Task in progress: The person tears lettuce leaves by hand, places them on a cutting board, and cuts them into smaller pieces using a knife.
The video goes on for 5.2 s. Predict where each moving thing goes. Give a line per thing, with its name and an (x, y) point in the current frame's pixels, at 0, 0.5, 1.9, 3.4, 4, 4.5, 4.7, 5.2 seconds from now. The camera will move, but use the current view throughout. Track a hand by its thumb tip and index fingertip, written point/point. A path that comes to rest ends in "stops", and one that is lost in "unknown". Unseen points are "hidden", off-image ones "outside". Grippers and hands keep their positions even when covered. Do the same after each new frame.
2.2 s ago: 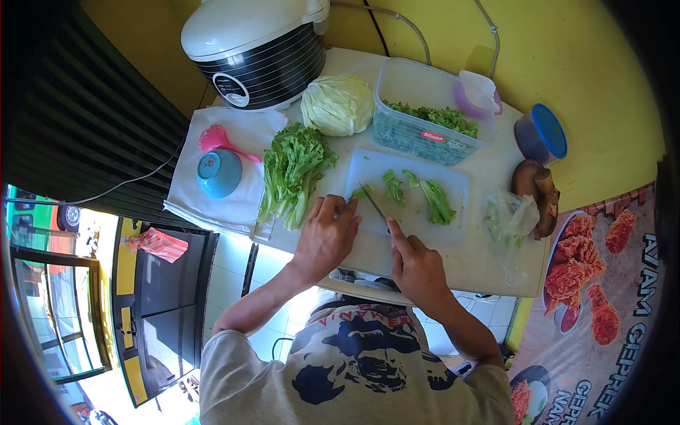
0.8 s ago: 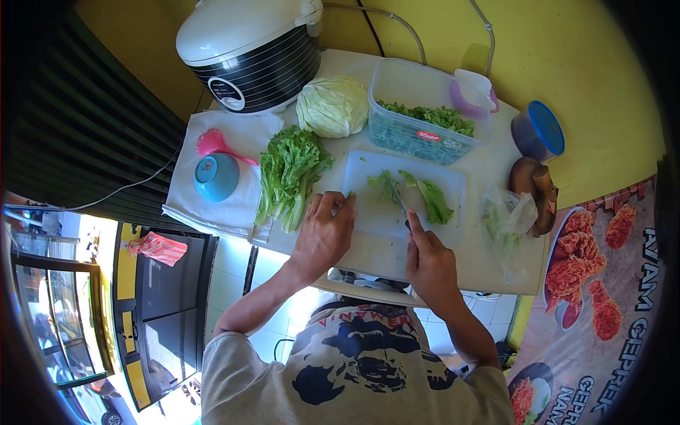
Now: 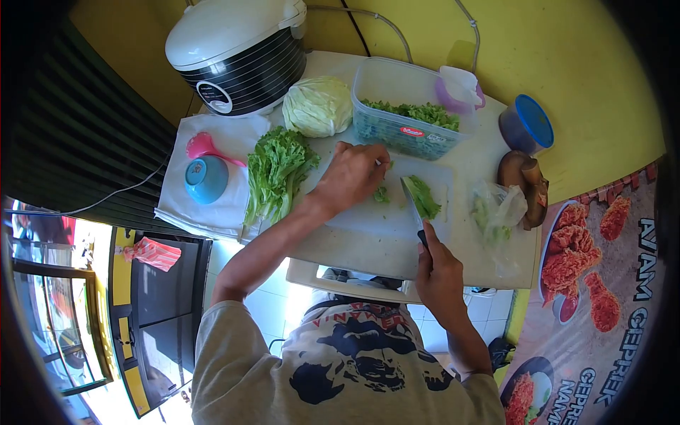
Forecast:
black-handled kitchen knife: (418, 220) (377, 212) (363, 206) (410, 198) (410, 198) (410, 197) (409, 200) (418, 201)
small lettuce piece: (386, 166) (357, 179) (347, 186) hidden hidden hidden hidden hidden
frilly lettuce piece: (381, 194) (381, 194) (381, 194) (380, 186) (384, 106) hidden hidden hidden
left hand: (381, 169)/(382, 165) (347, 180)/(349, 168) (341, 194)/(339, 181) (376, 189)/(383, 183) (393, 103)/(399, 82) (380, 187)/(384, 178) (396, 135)/(399, 122) (415, 155)/(419, 145)
right hand: (421, 249)/(426, 219) (388, 244)/(385, 212) (375, 242)/(371, 205) (413, 228)/(419, 196) (412, 231)/(420, 196) (412, 230)/(420, 196) (412, 231)/(419, 196) (418, 231)/(427, 199)

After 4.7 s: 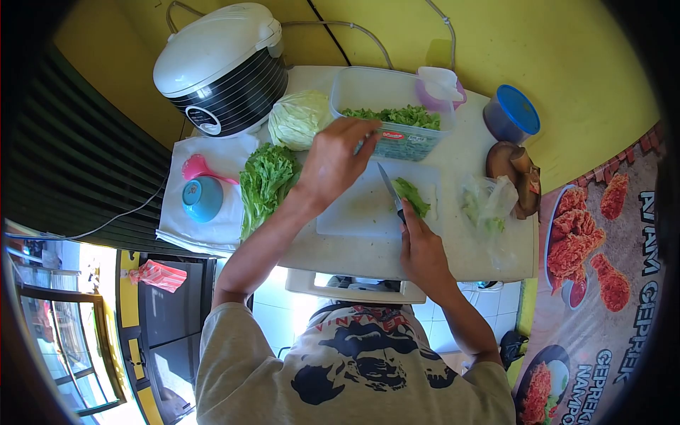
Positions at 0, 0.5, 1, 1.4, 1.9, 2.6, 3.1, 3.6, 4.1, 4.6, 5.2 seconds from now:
black-handled kitchen knife: (396, 202) (405, 202) (420, 203) (418, 197) (399, 192) (401, 184) (393, 198) (404, 178) (383, 179) (389, 187) (389, 219)
large lettuce leaf piece: (412, 198) (412, 198) (408, 201) (404, 191) (385, 214) (347, 188) (357, 186) (370, 200) (365, 199) stops
left hand: (375, 140)/(376, 127) (393, 157)/(396, 146) (399, 191)/(396, 179) (388, 182)/(384, 180) (377, 199)/(381, 189) (360, 188)/(357, 181) (349, 182)/(352, 168) (370, 202)/(366, 196) (351, 202)/(360, 194) (363, 206)/(360, 199) (360, 209)/(360, 198)
right hand: (402, 232)/(406, 197) (408, 231)/(414, 198) (428, 227)/(430, 206) (418, 224)/(427, 204) (391, 218)/(394, 217) (390, 215)/(389, 202) (394, 225)/(397, 202) (384, 209)/(394, 199) (377, 200)/(387, 196) (391, 210)/(394, 202) (403, 249)/(395, 219)

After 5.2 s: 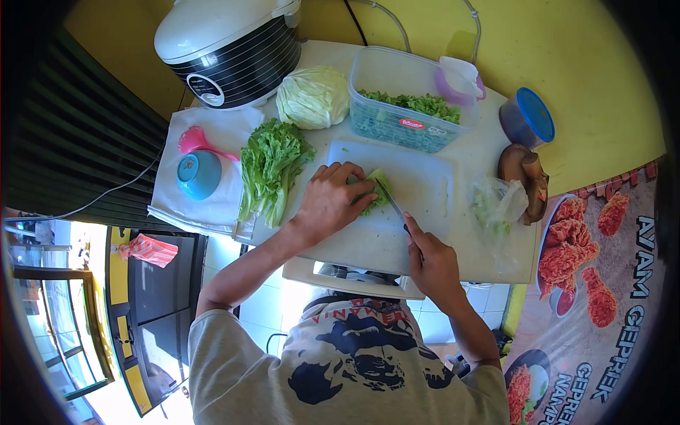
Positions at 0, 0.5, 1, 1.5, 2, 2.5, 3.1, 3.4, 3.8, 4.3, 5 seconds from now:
black-handled kitchen knife: (398, 211) (399, 210) (393, 201) (401, 215) (422, 210) (381, 204) (381, 200) (394, 221) (405, 214) (405, 201) (380, 173)
left hand: (369, 198)/(371, 187) (364, 198)/(367, 188) (364, 197)/(368, 188) (363, 198)/(369, 186) (360, 195)/(366, 180) (360, 212)/(362, 191) (362, 213)/(362, 191) (363, 210)/(360, 193) (350, 183)/(350, 165) (356, 188)/(352, 180) (354, 188)/(355, 171)
right hand: (410, 244)/(406, 213) (412, 245)/(407, 212) (408, 239)/(401, 204) (415, 253)/(410, 219) (429, 245)/(429, 213) (396, 246)/(392, 209) (398, 239)/(390, 203) (409, 261)/(404, 226) (416, 247)/(415, 214) (411, 227)/(414, 205) (373, 206)/(380, 191)

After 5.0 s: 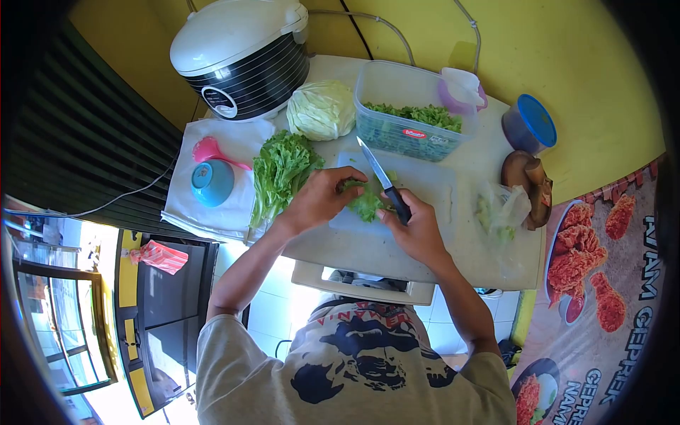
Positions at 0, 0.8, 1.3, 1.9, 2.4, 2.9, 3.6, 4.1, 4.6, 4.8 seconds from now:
black-handled kitchen knife: (386, 182) (386, 211) (408, 215) (394, 200) (375, 209) (372, 209) (395, 233) (408, 223) (381, 222) (380, 228)
large lettuce leaf piece: (368, 200) (365, 195) (366, 198) (367, 198) (364, 198) (362, 197) (362, 198) (356, 202) (357, 193) (356, 192)
left hand: (360, 196)/(362, 180) (357, 209)/(354, 188) (357, 210)/(352, 188) (357, 212)/(356, 188) (357, 213)/(354, 189) (356, 213)/(352, 189) (346, 198)/(346, 178) (344, 196)/(343, 182) (343, 191)/(342, 176) (345, 205)/(345, 196)
right hand: (379, 213)/(386, 199) (398, 256)/(397, 217) (419, 260)/(418, 222) (403, 241)/(401, 204) (392, 249)/(383, 215) (385, 251)/(379, 212) (407, 272)/(403, 236) (416, 256)/(416, 222) (397, 263)/(391, 228) (398, 266)/(389, 234)

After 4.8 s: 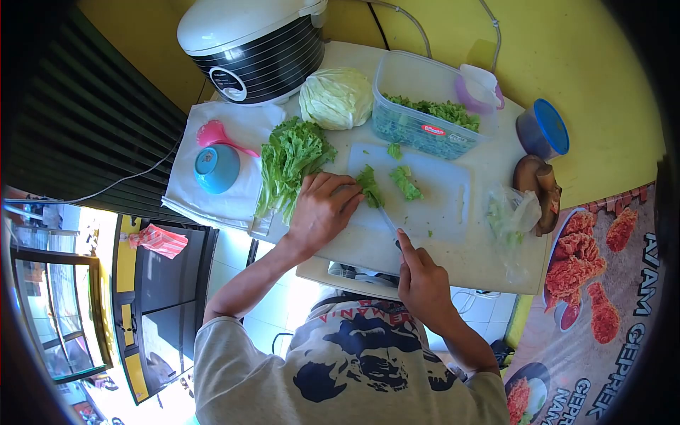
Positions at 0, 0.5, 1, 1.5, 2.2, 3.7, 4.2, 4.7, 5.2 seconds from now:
black-handled kitchen knife: (391, 225) (402, 224) (410, 216) (387, 203) (397, 208) (383, 170) (393, 212) (405, 217) (407, 217)
large lettuce leaf piece: (369, 186) (372, 185) (377, 183) (376, 181) (381, 184) (377, 192) (389, 180) stops
left hand: (357, 199)/(357, 190) (355, 204)/(356, 192) (361, 205)/(363, 185) (360, 207)/(361, 186) (363, 206)/(363, 187) (361, 204)/(361, 182) (367, 217)/(374, 199) (368, 219)/(373, 201) (362, 217)/(368, 199)
right hand: (407, 265)/(401, 231) (419, 261)/(411, 229) (419, 256)/(418, 221) (401, 242)/(395, 206) (414, 242)/(402, 210) (386, 201)/(397, 159) (408, 257)/(404, 218) (421, 254)/(413, 219) (426, 250)/(416, 217)

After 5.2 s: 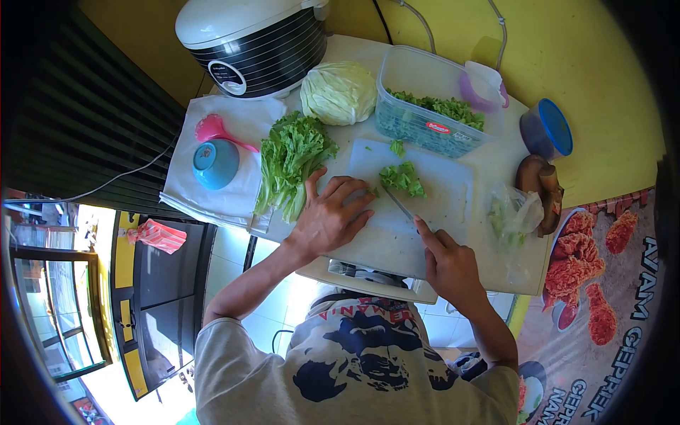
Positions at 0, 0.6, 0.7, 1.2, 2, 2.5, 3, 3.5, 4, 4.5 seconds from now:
black-handled kitchen knife: (409, 216) (411, 215) (408, 216) (423, 215) (422, 216) (437, 217) (420, 209) (404, 215) (396, 204) (400, 196)
large lettuce leaf piece: (390, 176) (390, 176) (390, 176) (390, 176) (390, 176) (390, 176) (378, 184) (373, 184) stops
left hand: (364, 215)/(371, 197) (369, 199)/(372, 175) (368, 199)/(373, 176) (371, 195)/(377, 177) (399, 122)/(395, 116) (398, 162)/(399, 150) (369, 178)/(375, 162) (363, 188)/(366, 174) stops
right hand: (428, 249)/(418, 216) (427, 249)/(420, 216) (425, 252)/(418, 219) (431, 244)/(430, 213) (431, 245)/(429, 213) (443, 249)/(445, 219) (428, 243)/(428, 210) (415, 255)/(413, 219) (410, 242)/(403, 207) (415, 235)/(408, 200)

